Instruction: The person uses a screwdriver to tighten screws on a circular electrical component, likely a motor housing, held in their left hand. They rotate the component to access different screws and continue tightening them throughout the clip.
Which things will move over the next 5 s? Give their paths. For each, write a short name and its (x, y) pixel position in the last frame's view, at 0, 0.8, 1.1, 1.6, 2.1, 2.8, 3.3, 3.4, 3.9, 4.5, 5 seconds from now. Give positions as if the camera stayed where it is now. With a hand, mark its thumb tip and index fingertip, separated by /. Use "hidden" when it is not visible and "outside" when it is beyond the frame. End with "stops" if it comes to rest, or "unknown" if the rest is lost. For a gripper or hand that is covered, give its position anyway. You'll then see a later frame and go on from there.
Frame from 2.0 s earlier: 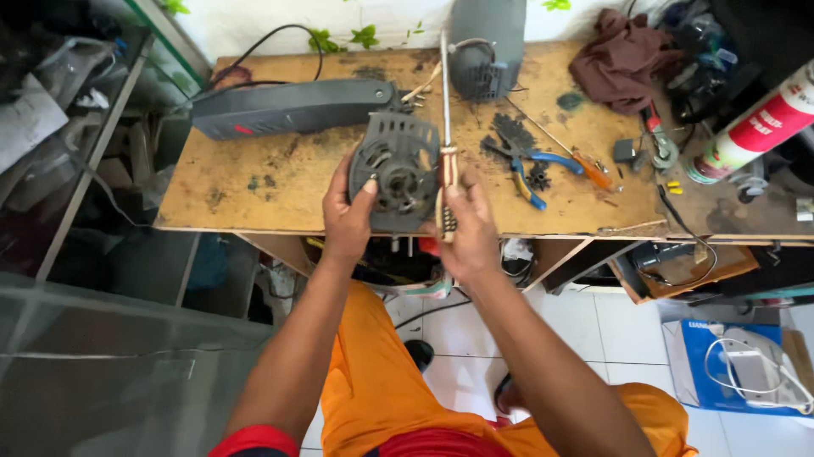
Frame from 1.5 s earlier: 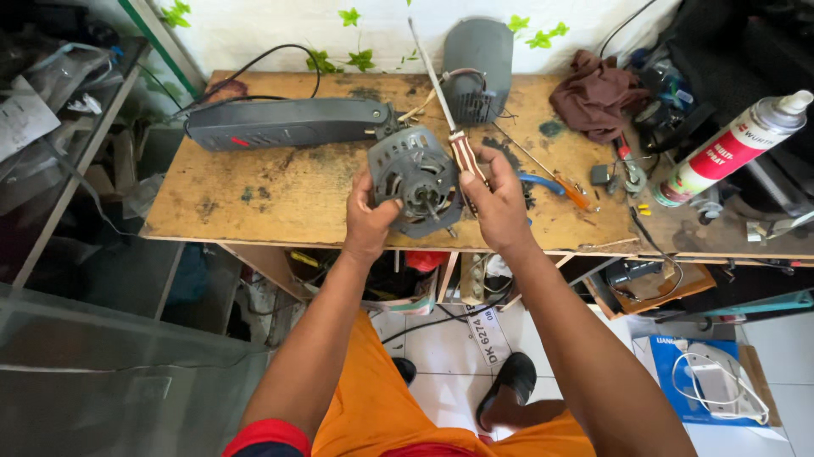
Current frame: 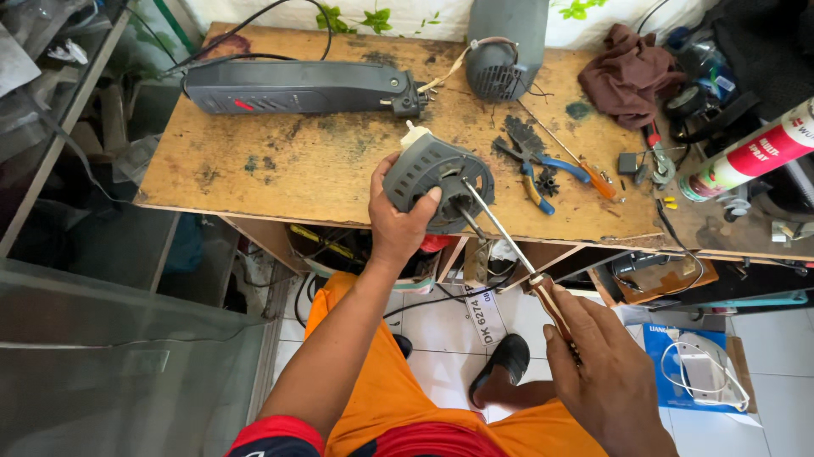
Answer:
gray circular fan motor housing: (439, 182) (441, 188) (444, 188) (449, 187) (448, 189) (448, 190) (447, 191) (447, 191) (439, 198) (440, 189) (438, 190)
long screwdriver with brown and cream handle: (532, 272) (535, 277) (542, 275) (550, 266) (552, 270) (553, 264) (554, 261) (554, 261) (549, 254) (542, 255) (539, 250)
left hand: (432, 191)/(399, 157) (437, 201)/(397, 164) (445, 206)/(400, 153) (449, 212)/(409, 152) (446, 211)/(416, 159) (445, 213)/(414, 161) (444, 213)/(414, 161) (443, 214)/(415, 161) (413, 221)/(404, 167) (432, 208)/(424, 164) (427, 202)/(423, 165)
right hand: (552, 331)/(554, 284) (552, 337)/(559, 291) (561, 339)/(558, 287) (574, 328)/(586, 281) (578, 333)/(583, 288) (584, 326)/(585, 281) (586, 321)/(583, 276) (585, 321)/(584, 281) (594, 315)/(593, 268) (568, 324)/(585, 270) (572, 305)/(579, 260)

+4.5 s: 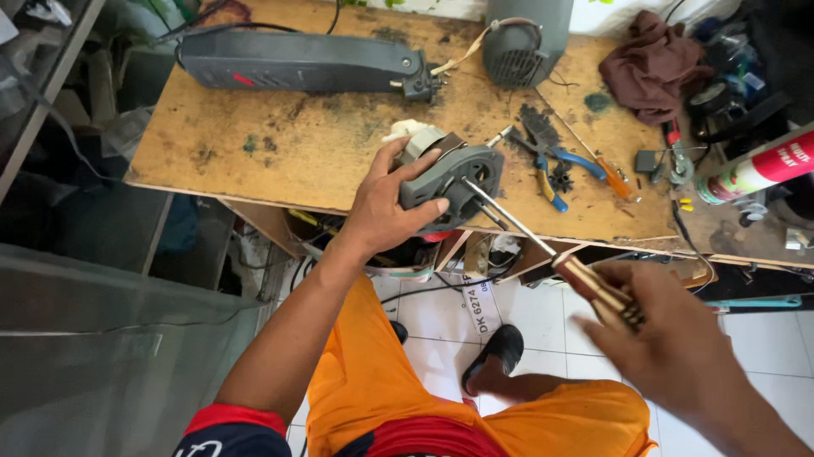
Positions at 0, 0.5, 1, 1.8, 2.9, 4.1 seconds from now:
long screwdriver with brown and cream handle: (555, 255) (552, 250) (540, 258) (539, 249) (542, 245) (532, 246)
left hand: (442, 202)/(434, 154) (437, 195)/(434, 154) (444, 184)/(441, 150) stops
right hand: (578, 328)/(598, 273) (585, 310)/(594, 263) (576, 318)/(580, 273) (582, 306)/(560, 268) (590, 291)/(579, 262) (572, 311)/(573, 274)

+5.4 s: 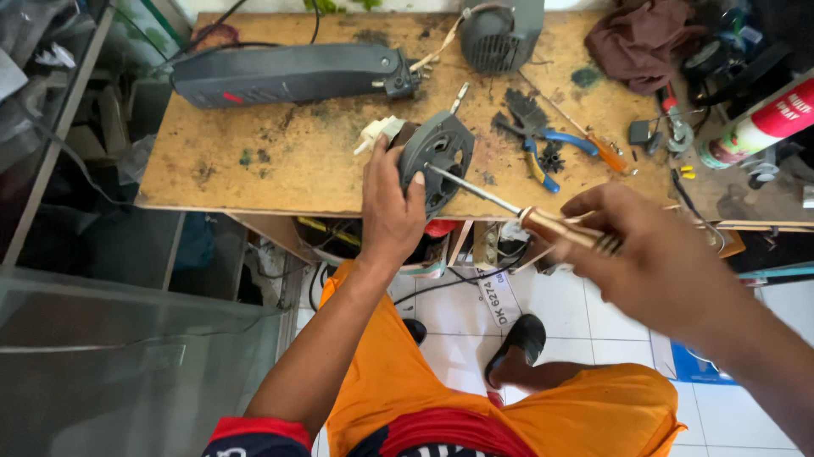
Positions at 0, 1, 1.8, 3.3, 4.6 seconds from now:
right hand: (553, 258)/(565, 231) (554, 244)/(566, 233) (568, 282)/(578, 200) (547, 271)/(544, 228) (527, 261)/(540, 231)

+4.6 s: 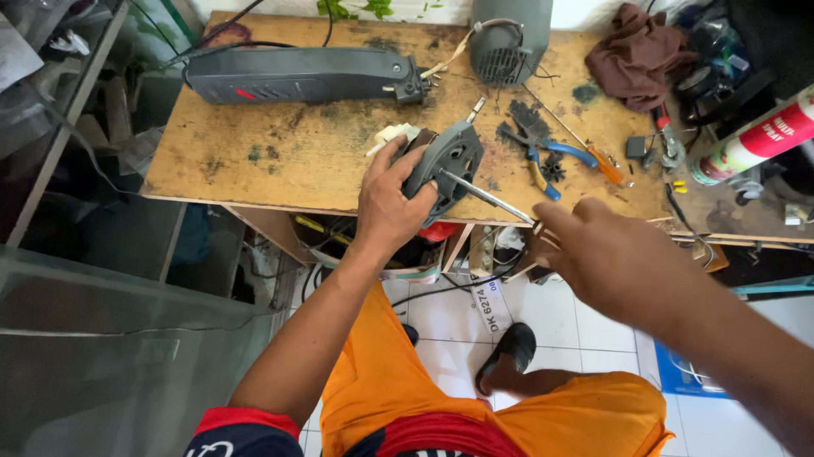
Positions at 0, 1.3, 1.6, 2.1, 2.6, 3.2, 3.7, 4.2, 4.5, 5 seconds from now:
gray circular fan motor housing: (444, 169) (439, 165) (441, 171) (433, 161) (441, 128) (443, 106) (450, 103) (455, 112) (462, 119) (461, 120)
long screwdriver with brown and cream handle: (532, 222) (530, 211) (511, 138) (491, 132) (511, 132) (513, 128) (515, 139) (515, 148) (514, 152) (525, 146)
left hand: (432, 183)/(424, 145) (423, 185)/(420, 146) (419, 179)/(421, 143) (409, 154)/(413, 122) (442, 87)/(429, 71) (420, 185)/(412, 109) (465, 152)/(410, 87) (462, 166)/(426, 106) (461, 173)/(429, 113) (460, 166)/(430, 110)
right hand: (536, 261)/(548, 233) (524, 240)/(537, 232) (489, 154)/(491, 117) (462, 132)/(461, 133) (489, 111)/(490, 127) (494, 105)/(493, 119) (498, 107)/(494, 127) (504, 124)/(496, 145) (501, 137)/(502, 152) (498, 136)/(504, 154)

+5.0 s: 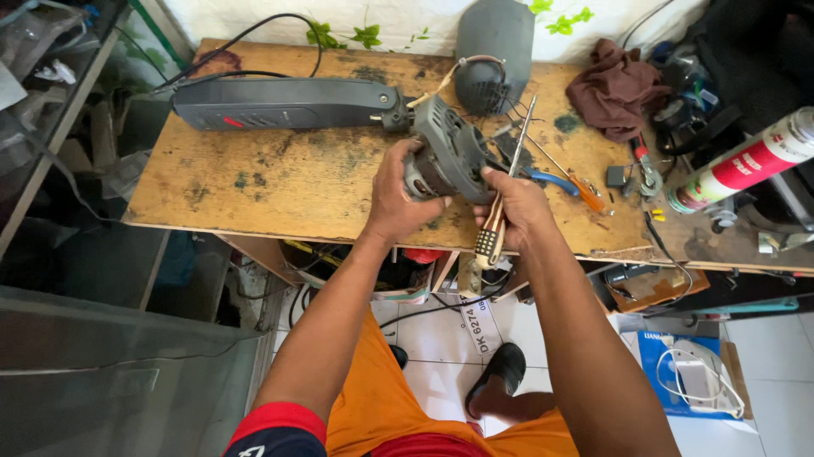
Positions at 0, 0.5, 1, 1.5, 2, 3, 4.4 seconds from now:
gray circular fan motor housing: (448, 154) (446, 154) (459, 162) (445, 168) (424, 175) (420, 171) (433, 173)
long screwdriver with brown and cream handle: (510, 179) (509, 181) (527, 206) (515, 221) (494, 225) (516, 220) (487, 222)
left hand: (446, 198)/(417, 144) (449, 204)/(420, 151) (451, 207)/(423, 136) (455, 216)/(423, 157) (445, 219)/(425, 184) (444, 212)/(409, 167) (443, 206)/(403, 155)
right hand: (483, 168)/(490, 185) (487, 177)/(489, 192) (498, 198)/(505, 203) (486, 207)/(493, 212) (465, 215)/(474, 216) (478, 209)/(486, 211) (454, 212)/(458, 204)

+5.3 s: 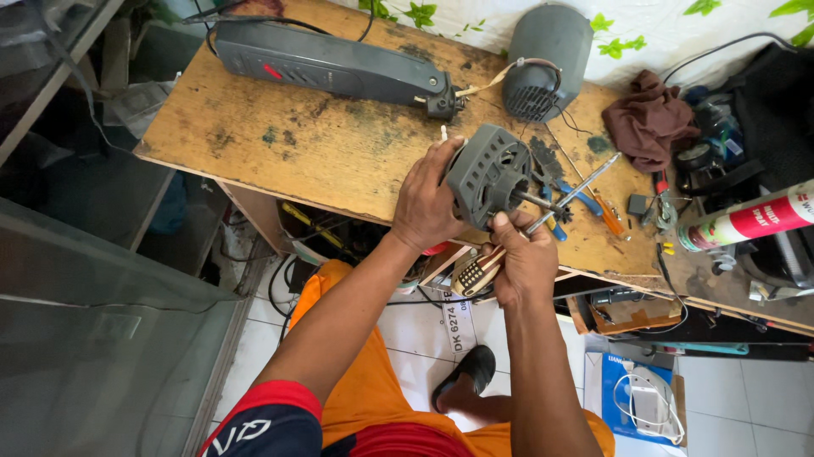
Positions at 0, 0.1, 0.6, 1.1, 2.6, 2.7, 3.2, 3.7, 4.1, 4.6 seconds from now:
long screwdriver with brown and cream handle: (530, 230) (531, 229) (526, 233) (527, 230) (512, 237) (512, 237) (515, 240) (539, 273) (560, 267) (565, 263)
right hand: (496, 216)/(504, 217) (495, 218)/(504, 219) (493, 216)/(500, 218) (496, 212)/(504, 218) (493, 214)/(495, 217) (491, 215)/(493, 217) (491, 216)/(495, 216) (543, 282)/(533, 259) (575, 296)/(557, 255) (578, 287)/(561, 249)

